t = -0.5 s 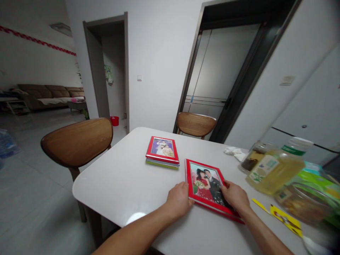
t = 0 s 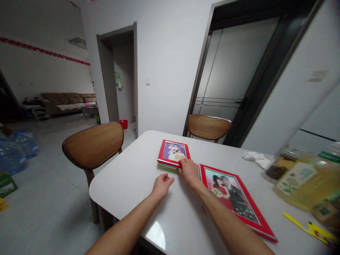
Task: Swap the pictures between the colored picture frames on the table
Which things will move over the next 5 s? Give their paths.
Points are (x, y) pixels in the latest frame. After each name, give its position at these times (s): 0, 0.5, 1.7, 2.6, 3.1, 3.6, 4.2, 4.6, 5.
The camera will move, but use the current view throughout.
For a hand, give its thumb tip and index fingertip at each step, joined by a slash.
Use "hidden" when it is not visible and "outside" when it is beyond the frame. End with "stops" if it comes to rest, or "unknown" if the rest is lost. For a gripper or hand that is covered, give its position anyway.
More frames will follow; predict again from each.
red picture frame for purple photo: (174, 153) (175, 176) (173, 208) (172, 205) (173, 206) (172, 206) (172, 206) (172, 206) (176, 214)
brown backing board with wide stand: hidden hidden (174, 208) (172, 204) (171, 206) (169, 205) (169, 204) (168, 203) (163, 199)
purple wedding photo with cream back: (174, 152) (177, 175) hidden hidden hidden hidden hidden hidden hidden
left hand: (174, 177)/(170, 174) (175, 188)/(173, 177) (167, 224)/(170, 205) (153, 202)/(154, 185) (153, 202)/(155, 186) (153, 202)/(155, 186) (153, 202)/(155, 187) (155, 203)/(155, 186) (156, 192)/(157, 191)
right hand: (180, 167)/(178, 163) (183, 188)/(184, 173) (192, 205)/(191, 198) (158, 189)/(159, 192) (170, 182)/(169, 179) (173, 225)/(166, 220) (172, 217)/(170, 212) (177, 210)/(174, 196) (174, 203)/(172, 191)

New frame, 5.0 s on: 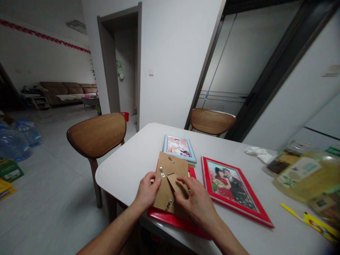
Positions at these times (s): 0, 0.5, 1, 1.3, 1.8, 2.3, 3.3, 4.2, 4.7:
brown backing board with wide stand: (172, 184) (137, 178) (137, 182) (133, 181) stops
purple wedding photo with cream back: hidden (177, 192) (182, 193) (179, 185) (154, 182) (155, 184) (171, 169) (184, 194) (181, 193)
left hand: (161, 179)/(161, 179) (129, 172)/(128, 175) (148, 185)/(147, 171) (195, 218)/(196, 191) (141, 187)/(140, 174) (142, 192)/(141, 182) (161, 187)/(169, 173) (170, 215)/(170, 192) (171, 213)/(171, 196)
right hand: (178, 190)/(177, 179) (197, 196)/(198, 185) (202, 191)/(205, 178) (196, 185)/(204, 172) (199, 191)/(202, 183) (199, 193)/(202, 186) (178, 170)/(175, 167) (199, 186)/(194, 176) (194, 183)/(192, 183)

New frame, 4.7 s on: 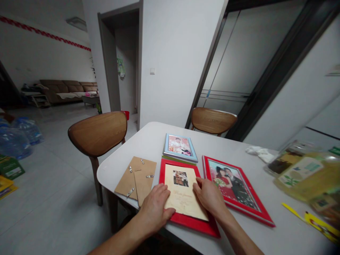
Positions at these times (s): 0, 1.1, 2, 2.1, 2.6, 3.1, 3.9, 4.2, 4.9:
red picture frame for purple photo: (183, 193) (183, 193) (178, 185) (178, 185) (178, 184) (178, 185) stops
brown backing board with wide stand: (137, 180) (150, 179) (179, 184) (179, 184) (178, 183) (179, 186) (175, 185) (176, 185) (174, 188)
left hand: (173, 211)/(173, 195) (144, 201)/(146, 183) (175, 205)/(174, 194) (176, 209)/(174, 195) (175, 218)/(169, 205) (172, 218)/(168, 204) (172, 219)/(168, 205) (173, 218)/(170, 201) (172, 220)/(167, 205)
right hand: (196, 181)/(194, 181) (165, 202)/(162, 186) (191, 209)/(187, 196) (190, 206)/(187, 194) (179, 211)/(172, 204) (190, 188)/(188, 182) (170, 180)/(166, 178) (165, 176)/(162, 176) (172, 168)/(170, 167)

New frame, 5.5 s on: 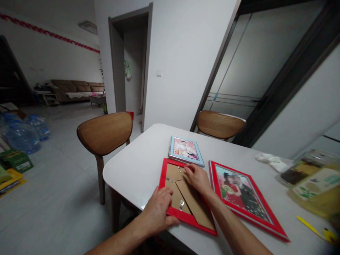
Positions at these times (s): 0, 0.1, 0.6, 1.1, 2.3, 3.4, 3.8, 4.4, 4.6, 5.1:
red picture frame for purple photo: (185, 193) (185, 193) (213, 180) (248, 188) (245, 192) stops
brown backing board with wide stand: (184, 193) (184, 192) (206, 180) hidden hidden hidden hidden hidden hidden hidden
light blue picture frame: (186, 150) (186, 150) (186, 150) (186, 150) (185, 155) (182, 193) (181, 193) (183, 194) (183, 194) (183, 191)
left hand: (179, 227)/(175, 205) (179, 225)/(175, 202) (204, 210)/(196, 197) (233, 200)/(226, 180) (179, 166)/(177, 167) (202, 230)/(206, 221) (197, 237)/(198, 217) (170, 224)/(173, 211) (170, 224)/(173, 212) (172, 221)/(175, 206)
right hand: (187, 167)/(186, 168) (193, 170)/(192, 168) (197, 186)/(190, 188) (267, 193)/(267, 187) (183, 168)/(183, 165) (201, 196)/(202, 183) (199, 200)/(198, 196) (197, 189)/(194, 190) (195, 191)/(192, 187) (178, 205)/(175, 206)

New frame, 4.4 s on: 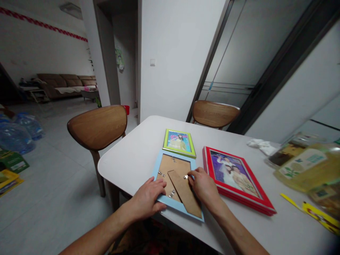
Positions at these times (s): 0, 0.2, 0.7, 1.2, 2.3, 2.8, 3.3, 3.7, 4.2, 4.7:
light blue picture frame: (176, 181) (176, 181) (176, 178) (177, 178) (178, 179) (176, 177) (178, 192) (177, 180) (177, 182) (181, 182)
brown backing board with narrow stand: (176, 180) (175, 180) (173, 175) (173, 175) (175, 178) (174, 175) (172, 169) (144, 165) (139, 167) (134, 166)
left hand: (164, 209)/(167, 197) (164, 209)/(167, 198) (166, 206)/(169, 192) (167, 207)/(167, 197) (169, 206)/(171, 187) (169, 204)/(170, 190) (159, 169)/(159, 161) (136, 166)/(135, 159) (128, 166)/(129, 158) (187, 194)/(192, 179)
right hand: (190, 176)/(187, 177) (188, 178)/(185, 174) (172, 191)/(169, 192) (163, 171)/(162, 172) (175, 159)/(173, 157) (180, 185)/(179, 176) (181, 174)/(180, 168) (194, 185)/(196, 178) (196, 183)/(197, 170) (194, 174)/(201, 163)

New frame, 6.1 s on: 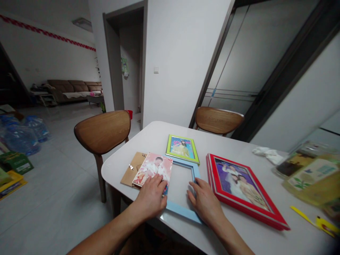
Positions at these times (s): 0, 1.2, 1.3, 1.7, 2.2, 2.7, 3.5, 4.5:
light blue picture frame: (181, 188) (180, 191) (180, 191) (180, 191) (180, 191) (180, 191) (180, 191) (177, 181)
brown backing board with narrow stand: (135, 169) (135, 169) (135, 169) (135, 169) (135, 169) (135, 169) (139, 166) (177, 181)
pink wedding photo with cream back: (155, 172) (185, 171) (186, 176) (181, 181) (180, 184) (179, 187) (182, 188) hidden
left hand: (165, 198)/(169, 184) (167, 169)/(166, 161) (166, 175)/(163, 165) (169, 198)/(170, 186) (169, 200)/(169, 196) (172, 217)/(170, 192) (133, 179)/(136, 165) (173, 212)/(170, 188)
right hand: (190, 190)/(190, 183) (193, 174)/(189, 167) (195, 177)/(193, 167) (192, 176)/(191, 168) (188, 179)/(192, 178) (190, 182)/(192, 184) (149, 181)/(147, 170) (183, 202)/(180, 192)

